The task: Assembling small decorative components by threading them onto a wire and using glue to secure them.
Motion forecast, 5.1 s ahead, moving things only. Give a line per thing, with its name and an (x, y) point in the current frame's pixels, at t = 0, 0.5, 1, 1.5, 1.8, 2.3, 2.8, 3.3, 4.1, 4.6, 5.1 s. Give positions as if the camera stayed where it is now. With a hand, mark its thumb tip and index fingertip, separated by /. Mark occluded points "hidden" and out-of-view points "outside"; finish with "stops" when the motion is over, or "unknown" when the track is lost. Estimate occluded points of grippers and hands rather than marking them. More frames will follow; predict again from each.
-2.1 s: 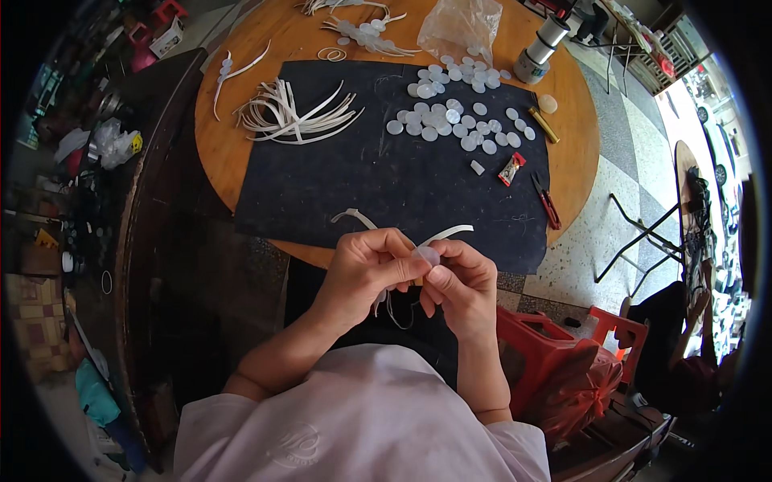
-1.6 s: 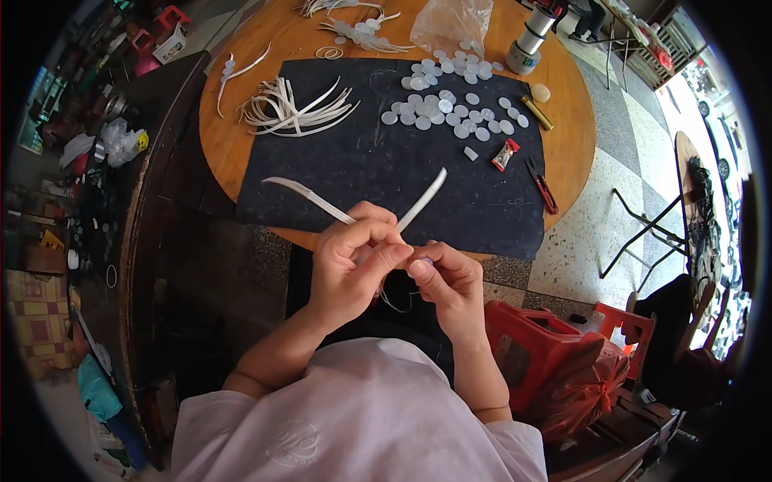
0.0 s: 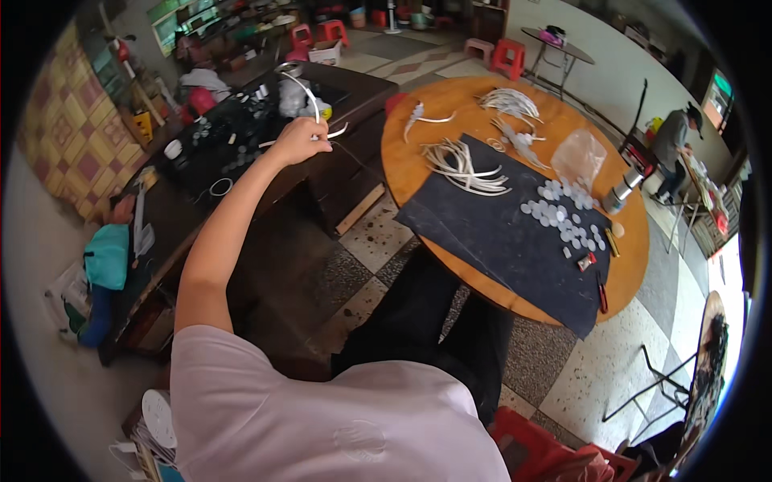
white strap assembly with sewn discs: (316, 133) (446, 212) (485, 273) (491, 275) (491, 273) (498, 297) (496, 299) (496, 296) (484, 268) (491, 280) (495, 290)
translucent white disc: hidden hidden (494, 279) (502, 275) (497, 273) (504, 294) (500, 297) (498, 295) (486, 266) (493, 282) (498, 292)
needle with thread: hidden hidden (550, 272) (564, 262) (582, 255) (581, 231) (566, 220) (575, 209) (533, 265) (505, 295) (506, 300)
left hand: (327, 153)/(320, 146) (461, 238)/(454, 234) (499, 278)/(494, 278) (504, 272)/(512, 262) (496, 282)/(510, 260) (500, 303)/(519, 284) (504, 298)/(517, 273) (501, 297)/(512, 256) (491, 268)/(497, 234) (492, 284)/(504, 261) (492, 294)/(510, 274)
right hand: (668, 400)/(674, 391) (593, 303)/(592, 282) (561, 255)/(560, 265) (575, 246)/(571, 257) (580, 249)/(575, 259) (583, 228)/(580, 230) (571, 218)/(567, 223) (579, 209)/(573, 217) (621, 300)/(625, 294) (511, 321)/(511, 312) (509, 324)/(510, 313)

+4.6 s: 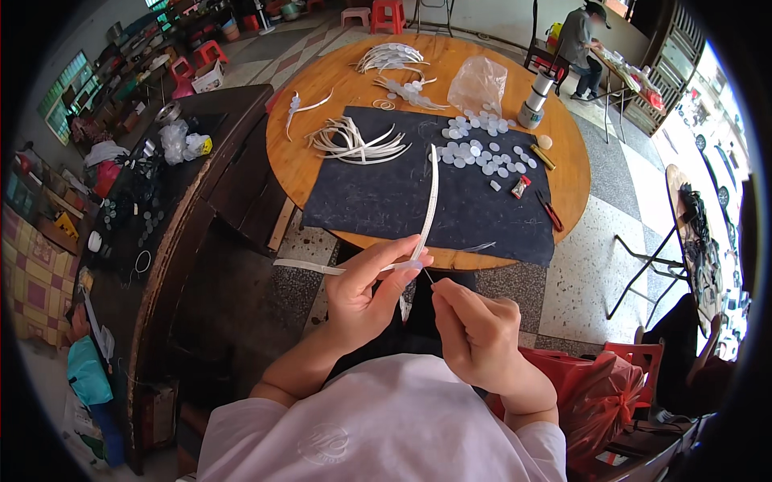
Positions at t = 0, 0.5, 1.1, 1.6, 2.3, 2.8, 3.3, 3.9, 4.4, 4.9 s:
white strap assembly with sewn discs: (408, 264) (417, 272) (419, 273) (429, 278) (439, 298) (438, 291) (434, 294) (438, 291) (440, 292) (411, 262)
translucent white disc: (411, 265) (422, 273) (427, 272) hidden hidden hidden hidden hidden hidden hidden
needle with thread: (428, 276) (432, 280) (436, 281) hidden hidden (439, 290) (436, 296) hidden hidden hidden
left hand: (411, 267)/(414, 238) (417, 276)/(427, 250) (420, 275)/(435, 251) (426, 285)/(452, 273) (439, 292)/(452, 293) (427, 296)/(434, 301) (431, 297)/(425, 304) (434, 299)/(428, 309) (432, 303)/(436, 309) (405, 260)/(407, 260)
right hand: (447, 301)/(441, 292) (447, 304)/(442, 293) (450, 305)/(444, 297) (443, 301)/(446, 293) (452, 305)/(465, 276) (440, 306)/(450, 280) (444, 311)/(446, 292) (441, 304)/(442, 288) (447, 298)/(448, 284) (583, 301)/(604, 279)

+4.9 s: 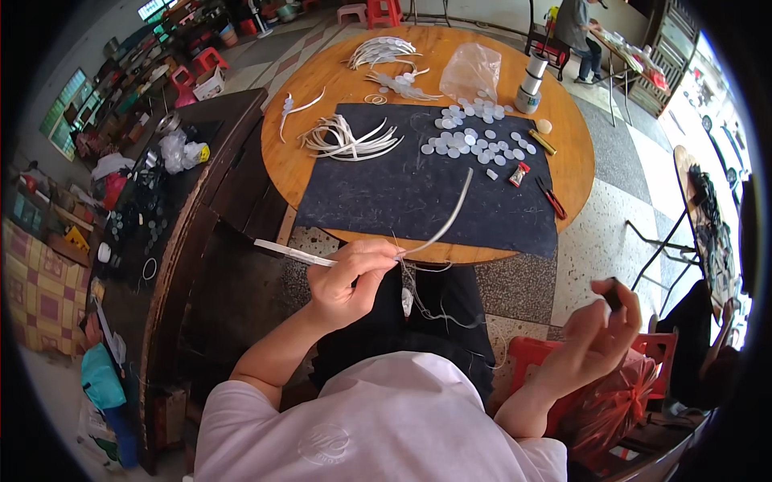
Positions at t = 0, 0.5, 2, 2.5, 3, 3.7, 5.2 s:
white strap assembly with sewn discs: (392, 259) (387, 300) (170, 237) (369, 237) (397, 268) (408, 245) (453, 174)
translucent white disc: hidden hidden hidden (370, 232) (397, 268) (410, 243) (453, 176)
needle with thread: hidden hidden hidden hidden hidden (515, 256) (495, 181)
left hand: (387, 257)/(387, 258) (410, 311)/(413, 312) (170, 223)/(168, 218) (362, 238)/(366, 218) (399, 274)/(404, 242) (406, 248)/(419, 223) (464, 180)/(466, 167)
right hand: (579, 294)/(603, 270) (434, 294)/(433, 288) unknown

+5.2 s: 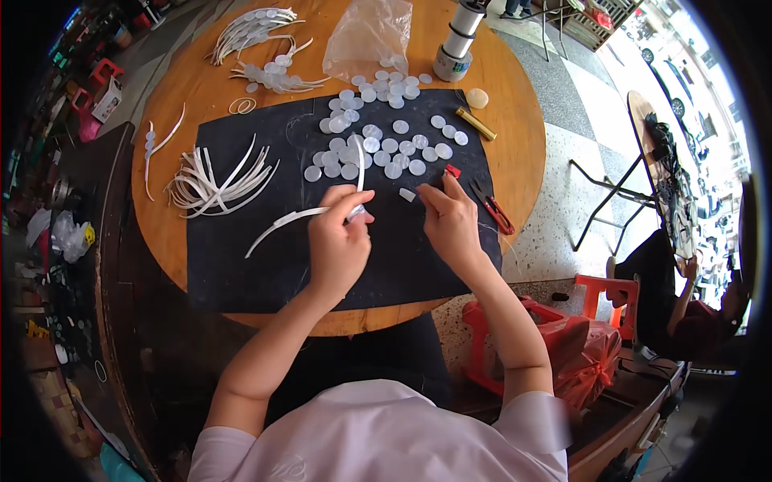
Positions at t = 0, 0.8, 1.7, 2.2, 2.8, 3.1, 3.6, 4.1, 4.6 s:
white strap assembly with sewn discs: (355, 210) (379, 197) (362, 205) (278, 361) (279, 376) (283, 372) (310, 381) (317, 376) (320, 383)
translucent white disc: (356, 212) hidden (365, 206) (277, 350) (277, 374) (280, 371) (310, 383) (317, 381) (320, 384)
needle with thread: (417, 196) (412, 214) (440, 229) (300, 364) (292, 369) (294, 367) hidden hidden hidden
left hand: (372, 216)/(373, 195) (403, 214)/(399, 197) (379, 207)/(380, 188) (275, 359)/(274, 316) (283, 378)/(261, 339) (284, 376)/(265, 340) (304, 387)/(322, 359) (307, 384)/(328, 348) (315, 385)/(307, 376)
right hand: (429, 201)/(422, 190) (435, 233)/(422, 214) (452, 238)/(446, 234) (323, 369)/(310, 368) (329, 384)/(302, 374) (333, 384)/(304, 369) (338, 368)/(315, 365) (335, 359)/(314, 363) (338, 361)/(319, 367)

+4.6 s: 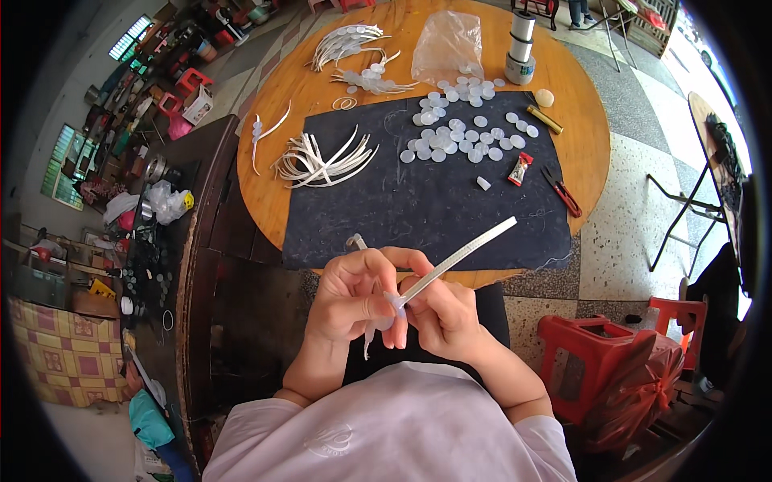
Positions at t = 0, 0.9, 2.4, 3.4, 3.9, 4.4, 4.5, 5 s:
white strap assembly with sewn discs: (396, 302) (412, 308) (418, 302) (253, 244) (151, 265) (232, 239) (289, 244) (412, 284)
translucent white disc: (396, 304) (414, 311) (428, 298) (258, 238) (247, 237) (235, 236) (293, 241) (418, 280)
needle with thread: hidden hidden (443, 290) hidden hidden hidden hidden (429, 254)
left hand: (391, 303)/(386, 295) (410, 310)/(404, 300) (427, 307)/(447, 270) (258, 232)/(279, 217) (157, 250)/(161, 246) (232, 247)/(236, 212) (289, 257)/(292, 208) (418, 294)/(411, 229)
right hand: (414, 299)/(397, 294) (438, 284)/(411, 298) (443, 291)/(446, 286) (693, 238)/(692, 224) unknown

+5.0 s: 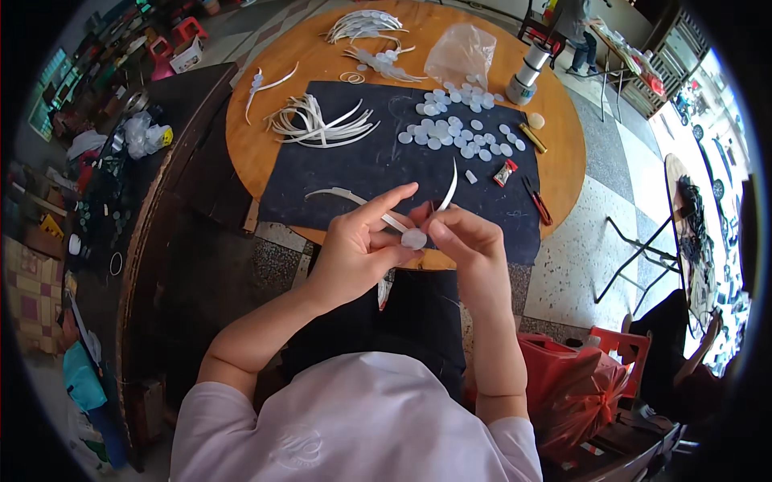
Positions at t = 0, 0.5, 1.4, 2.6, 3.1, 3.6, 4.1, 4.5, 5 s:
white strap assembly with sewn discs: (408, 242) (425, 239) (411, 238) (353, 217) (363, 205) (364, 196) (356, 192) (367, 188) (389, 205)
translucent white disc: (414, 239) (432, 231) (415, 233) (355, 215) (365, 204) (365, 193) (357, 188) (368, 184) (390, 204)
translucent white disc: (434, 143) (434, 143) (434, 143) (434, 143) (434, 143) (434, 143) (434, 143) (420, 138) (403, 178)
needle with thread: (431, 214) (433, 191) (442, 196) (490, 203) (429, 157) (425, 157) (427, 156) (421, 168) (411, 191)
left hand: (410, 254)/(414, 191) (408, 224)/(406, 194) (404, 231)/(412, 211) (353, 215)/(369, 208) (364, 203)/(379, 196) (363, 185)/(381, 183) (354, 181)/(371, 176) (359, 173)/(379, 173) (392, 185)/(403, 187)
right hand: (436, 225)/(428, 230) (438, 205)/(430, 211) (446, 201)/(445, 212) (507, 216)/(503, 208) (434, 165)/(433, 158) (432, 162)/(430, 154) (432, 164)/(431, 156) (432, 163)/(423, 140) (433, 217)/(417, 184)

